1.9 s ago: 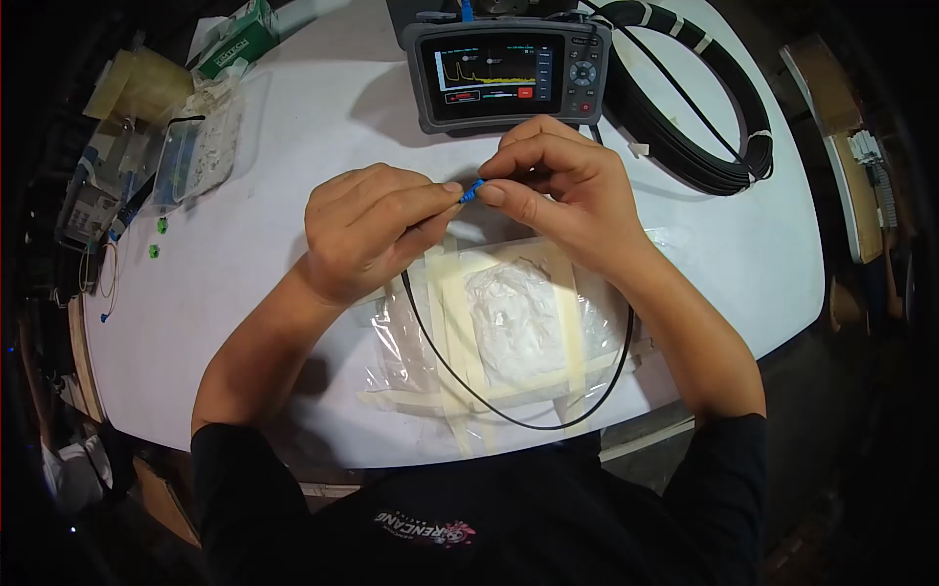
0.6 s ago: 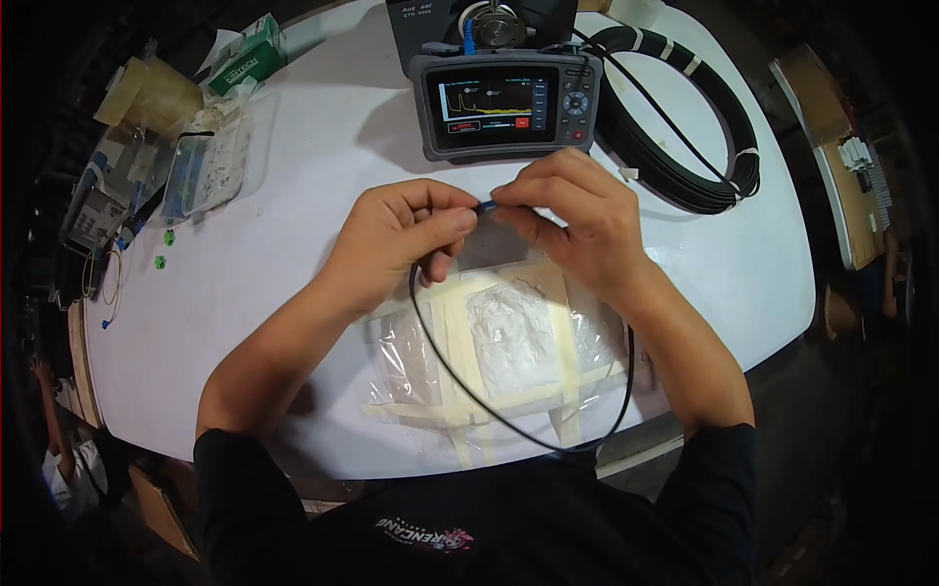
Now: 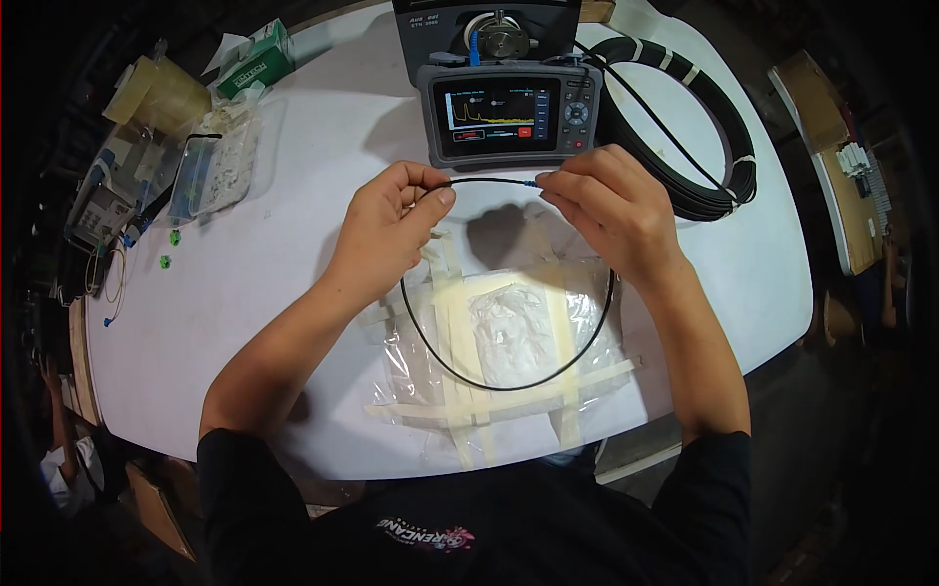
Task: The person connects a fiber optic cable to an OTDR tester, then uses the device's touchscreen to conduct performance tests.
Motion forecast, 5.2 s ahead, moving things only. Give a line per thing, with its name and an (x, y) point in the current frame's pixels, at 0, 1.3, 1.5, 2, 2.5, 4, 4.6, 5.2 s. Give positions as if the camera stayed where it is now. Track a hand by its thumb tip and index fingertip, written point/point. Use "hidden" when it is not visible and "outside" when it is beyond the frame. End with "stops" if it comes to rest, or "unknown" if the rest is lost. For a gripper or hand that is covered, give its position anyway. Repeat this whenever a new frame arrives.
black fiber optic cable with blue connector: (502, 390) (482, 398) (481, 396) (509, 410) (508, 405) (494, 406) stops
left hand: (451, 191)/(447, 186) (451, 212)/(446, 202) (453, 209)/(449, 201) (457, 205)/(470, 219) (458, 211)/(463, 246) (493, 250)/(498, 258) (486, 267)/(505, 267) (484, 257)/(509, 255)
right hand: (557, 196)/(555, 181) (553, 183)/(577, 241) (556, 197)/(557, 225) (588, 158)/(590, 140) (546, 183)/(547, 165) (547, 197)/(540, 182) (512, 250)/(520, 225) (530, 234)/(526, 213)

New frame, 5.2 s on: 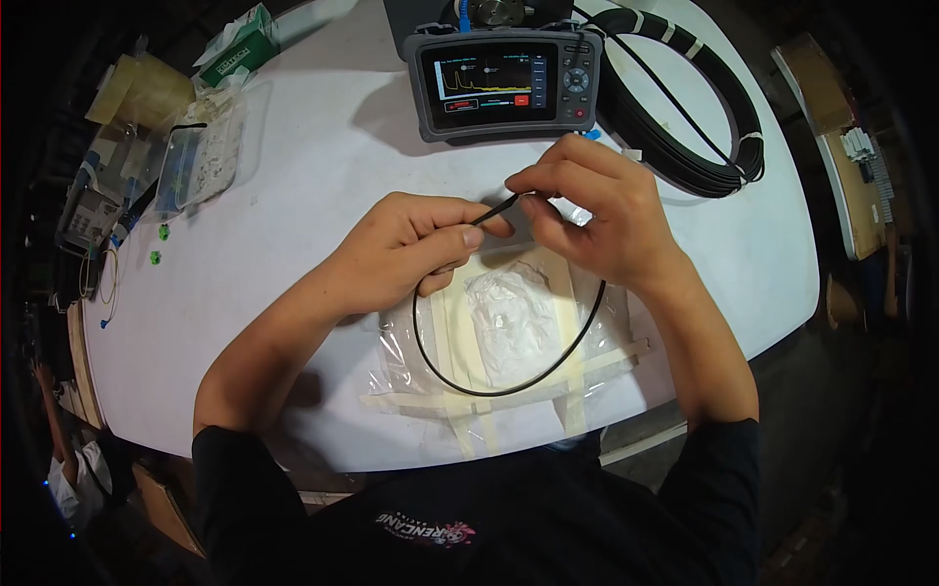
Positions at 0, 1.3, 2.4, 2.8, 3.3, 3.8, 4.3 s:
black fiber optic cable with blue connector: (489, 394) (476, 377) (477, 379) (475, 368) (474, 374) (481, 397) (498, 397)
left hand: (479, 236)/(506, 233) (444, 165)/(465, 181) (430, 164)/(442, 187) (408, 142)/(418, 160) (402, 143)/(418, 161) (452, 178)/(456, 211) (435, 171)/(450, 171)
right hand: (528, 210)/(524, 188) (589, 157)/(590, 135) (556, 153)/(546, 140) (563, 187)/(557, 170) (526, 239)/(517, 208) (527, 197)/(531, 188) (558, 160)/(556, 135)

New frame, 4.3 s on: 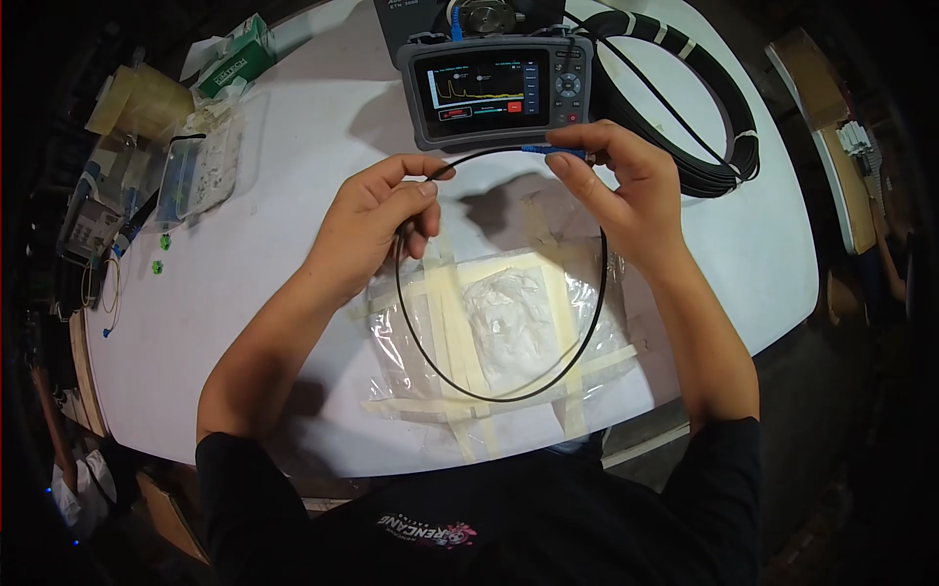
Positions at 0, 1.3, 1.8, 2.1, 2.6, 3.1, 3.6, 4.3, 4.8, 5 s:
black fiber optic cable with blue connector: (499, 400) (519, 430) (519, 430) (518, 430) (517, 425) (516, 425) (516, 428) (515, 429) (518, 429) (509, 423)
left hand: (432, 178)/(447, 177) (468, 222)/(476, 234) (467, 219)/(476, 230) (463, 218)/(472, 229) (466, 222)/(465, 218) (470, 228)/(469, 219) (461, 225)/(469, 215) (461, 231)/(480, 222) (459, 234)/(480, 224) (453, 204)/(462, 196)
right hand: (553, 165)/(550, 140) (507, 222)/(507, 196) (505, 228)/(501, 201) (518, 218)/(515, 196) (515, 203)/(522, 195) (502, 222)/(509, 205) (505, 206)/(506, 194) (485, 226)/(497, 179) (500, 206)/(506, 176) (507, 203)/(508, 173)

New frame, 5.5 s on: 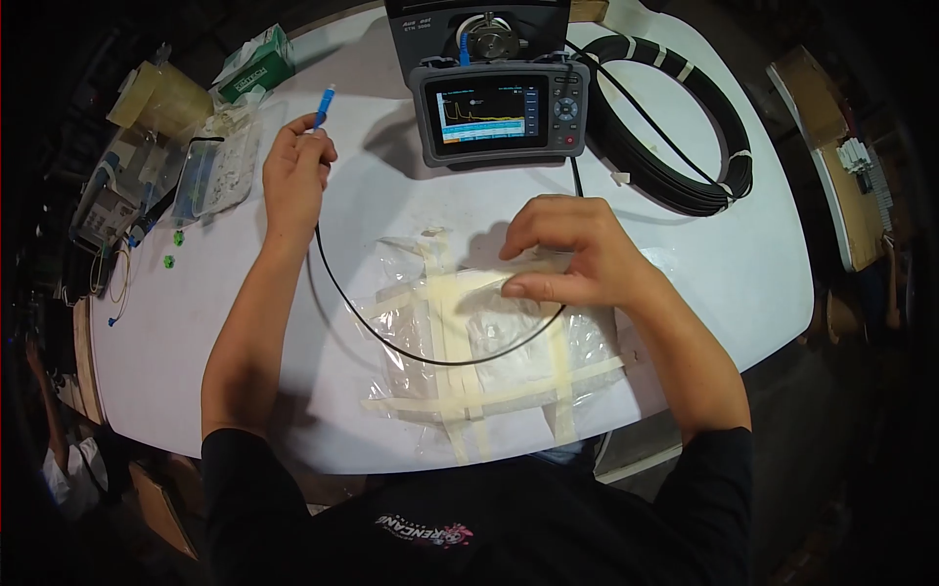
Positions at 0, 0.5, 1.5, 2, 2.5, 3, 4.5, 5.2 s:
black fiber optic cable with blue connector: (455, 363) (420, 279) (449, 265) stops
left hand: (322, 129)/(324, 120) (277, 113)/(272, 101) (414, 96)/(400, 84) (459, 132)/(413, 67) (456, 142)/(410, 65) (450, 133)/(415, 62) (459, 125)/(415, 62) (456, 128)/(414, 62)
right hand: (513, 288)/(516, 253) (475, 287)/(485, 265) (503, 208)/(501, 191) (500, 201)/(486, 137) (501, 205)/(481, 151) (526, 199)/(505, 144) (532, 179)/(544, 97) (534, 182)/(539, 105)

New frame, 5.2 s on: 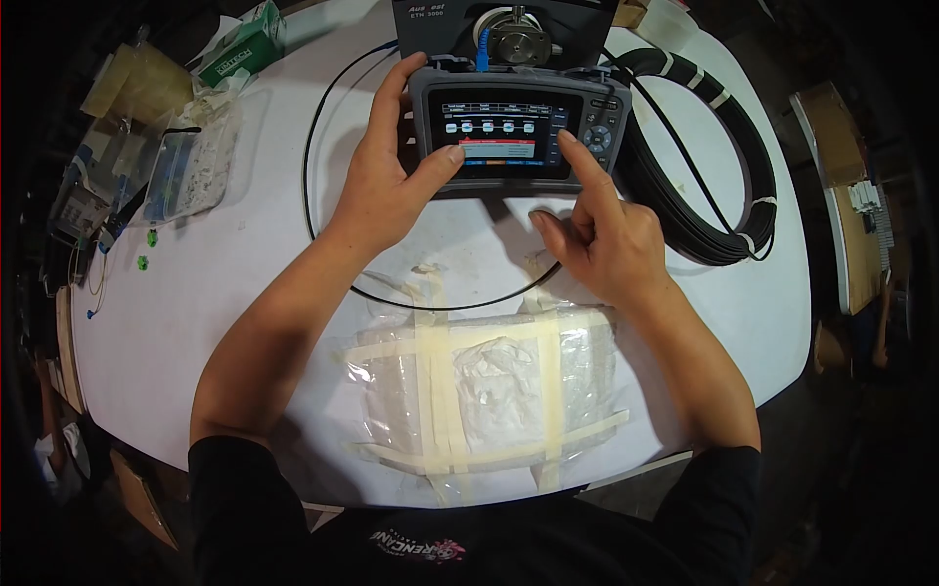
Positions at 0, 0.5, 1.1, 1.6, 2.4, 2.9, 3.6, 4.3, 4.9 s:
left hand: (462, 148)/(417, 60) (458, 125)/(420, 59) (448, 123)/(419, 62) (450, 128)/(418, 61) (473, 127)/(425, 63) (453, 112)/(424, 63) (466, 125)/(422, 67) (493, 127)/(425, 63) (449, 109)/(423, 65)
right hand: (546, 219)/(567, 132) (543, 216)/(569, 131) (554, 210)/(578, 129) (556, 207)/(581, 127) (548, 212)/(570, 130) (556, 205)/(580, 125) (543, 214)/(566, 130) (505, 224)/(507, 146) (505, 237)/(491, 173)

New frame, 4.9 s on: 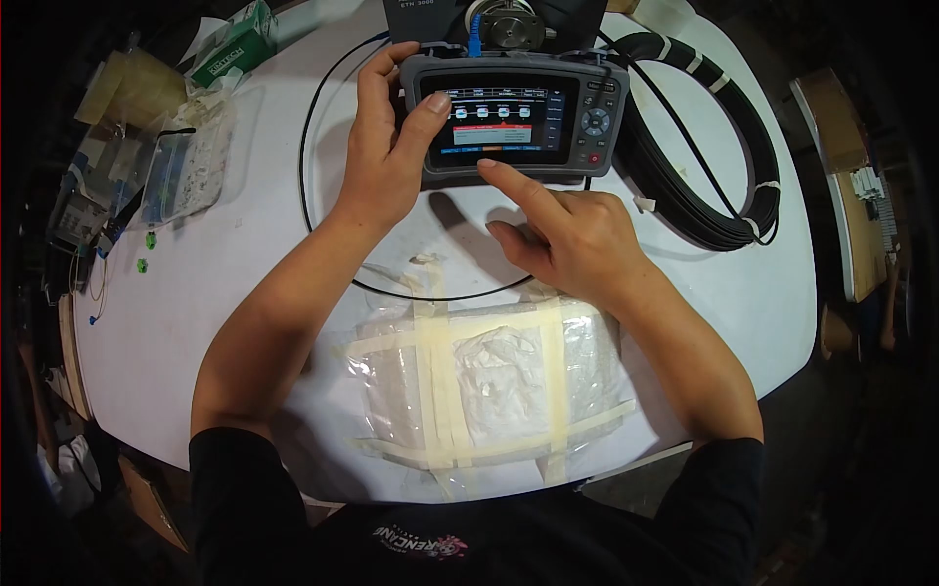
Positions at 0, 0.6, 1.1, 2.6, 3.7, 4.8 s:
left hand: (442, 96)/(414, 53) (459, 107)/(412, 50) (447, 103)/(415, 51) (450, 107)/(413, 49) (460, 128)/(408, 47) unknown
right hand: (504, 225)/(487, 159) (511, 204)/(515, 122) (510, 213)/(504, 135) (508, 234)/(504, 214) (525, 205)/(510, 149) (542, 196)/(532, 120)

